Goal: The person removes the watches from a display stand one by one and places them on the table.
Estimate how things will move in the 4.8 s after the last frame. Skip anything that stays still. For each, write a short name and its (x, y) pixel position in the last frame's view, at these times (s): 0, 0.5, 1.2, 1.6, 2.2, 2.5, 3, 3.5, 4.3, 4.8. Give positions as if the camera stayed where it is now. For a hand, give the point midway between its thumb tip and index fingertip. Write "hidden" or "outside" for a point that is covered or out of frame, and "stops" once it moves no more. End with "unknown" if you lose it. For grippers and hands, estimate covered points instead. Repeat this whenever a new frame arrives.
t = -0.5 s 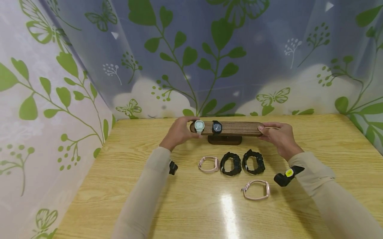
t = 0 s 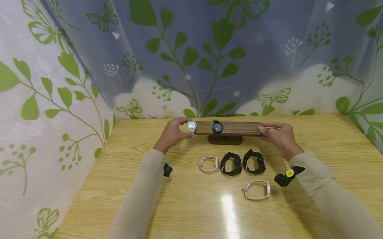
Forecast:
mint green watch: (191, 127) (185, 132) (192, 146) (200, 156) (212, 169) (221, 178) (230, 185) (232, 187) (227, 186) (227, 186)
left hand: (194, 128) (188, 133) (194, 148) (201, 157) (212, 168) (219, 176) (228, 184) (230, 186) (225, 165) (216, 140)

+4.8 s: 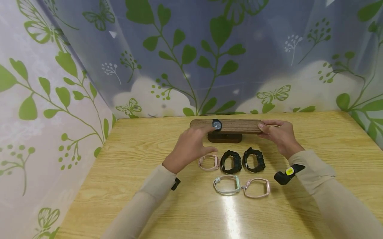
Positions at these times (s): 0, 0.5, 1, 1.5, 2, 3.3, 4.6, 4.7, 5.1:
small black analog watch: (217, 125) (217, 125) (216, 126) (215, 126) (205, 126) (190, 126) (193, 161) (194, 163) (200, 171)
left hand: (216, 139) (215, 128) (218, 127) (217, 126) (207, 127) (193, 127) (194, 161) (195, 164) (199, 172)

